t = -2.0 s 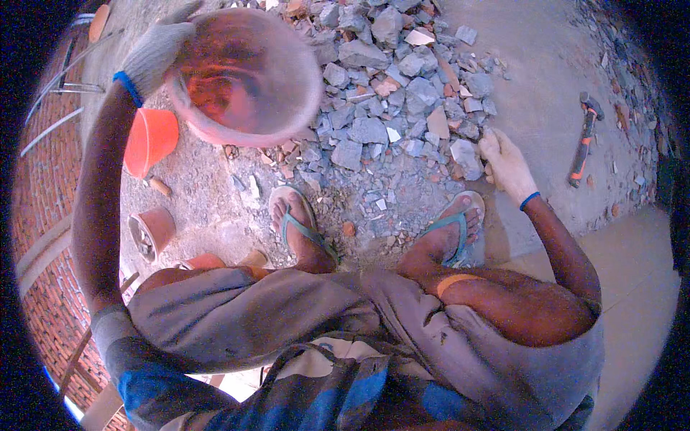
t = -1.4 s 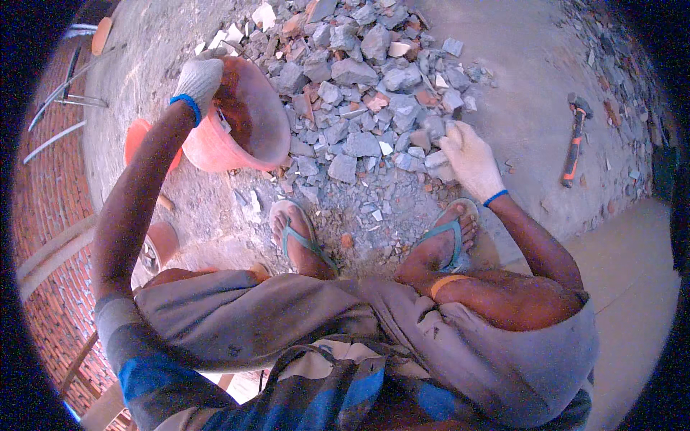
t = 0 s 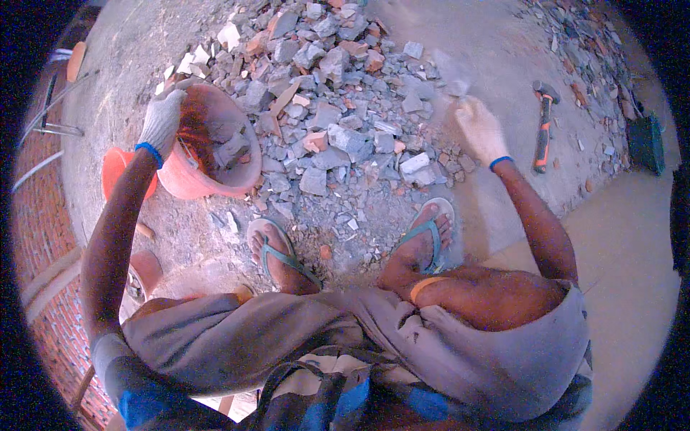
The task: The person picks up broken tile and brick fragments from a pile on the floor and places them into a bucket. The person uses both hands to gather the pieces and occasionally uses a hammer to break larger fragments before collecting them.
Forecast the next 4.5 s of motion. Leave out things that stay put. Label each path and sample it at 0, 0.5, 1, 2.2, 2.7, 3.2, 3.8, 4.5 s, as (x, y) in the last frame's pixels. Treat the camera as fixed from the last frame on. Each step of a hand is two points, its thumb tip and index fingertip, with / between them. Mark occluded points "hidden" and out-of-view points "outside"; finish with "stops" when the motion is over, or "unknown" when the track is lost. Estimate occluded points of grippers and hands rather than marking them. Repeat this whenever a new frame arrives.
metal hand trowel: (454, 82) (371, 82) (318, 71) (427, 126) (293, 72) (440, 14) (383, 43) (242, 92)
broken tile and brick fragments: (334, 102) (319, 97) (302, 82) (337, 120) (284, 86) (317, 96) (314, 87) (299, 78)
left hand: (181, 96)/(192, 83) (190, 82)/(197, 80) (191, 74)/(198, 80) (183, 84)/(192, 86) (186, 81)/(196, 81) stops
right hand: (458, 109)/(465, 101) (368, 107)/(380, 87) (326, 122)/(330, 93) (426, 161)/(436, 142) (302, 135)/(304, 99) (427, 34)/(440, 30) (385, 64)/(393, 61) (287, 134)/(287, 106)

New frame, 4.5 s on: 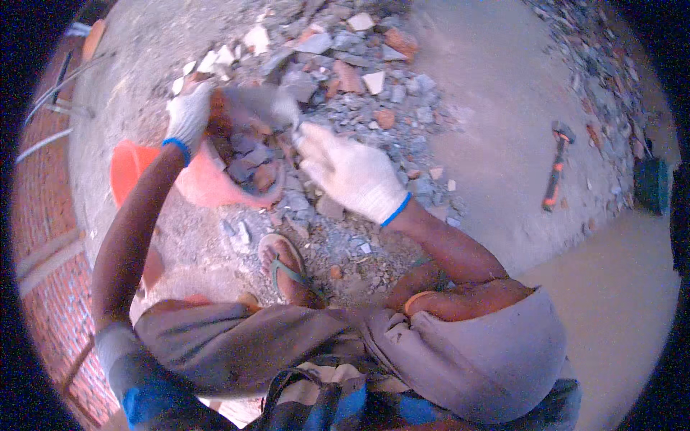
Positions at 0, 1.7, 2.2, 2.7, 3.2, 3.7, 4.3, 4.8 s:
metal hand trowel: (272, 108) (238, 154) (436, 49) (361, 114) (293, 94) (452, 96) (448, 152) (389, 134)
broken tile and brick fragments: (329, 97) (343, 115) (343, 111) (318, 121) (296, 101) (331, 132) stops
right hand: (315, 159)/(317, 128) (276, 200)/(275, 180) (425, 77)/(431, 70) (374, 133)/(386, 109) (314, 161)/(316, 125) (451, 140)/(464, 125) (445, 187)/(455, 168) (396, 188)/(408, 164)

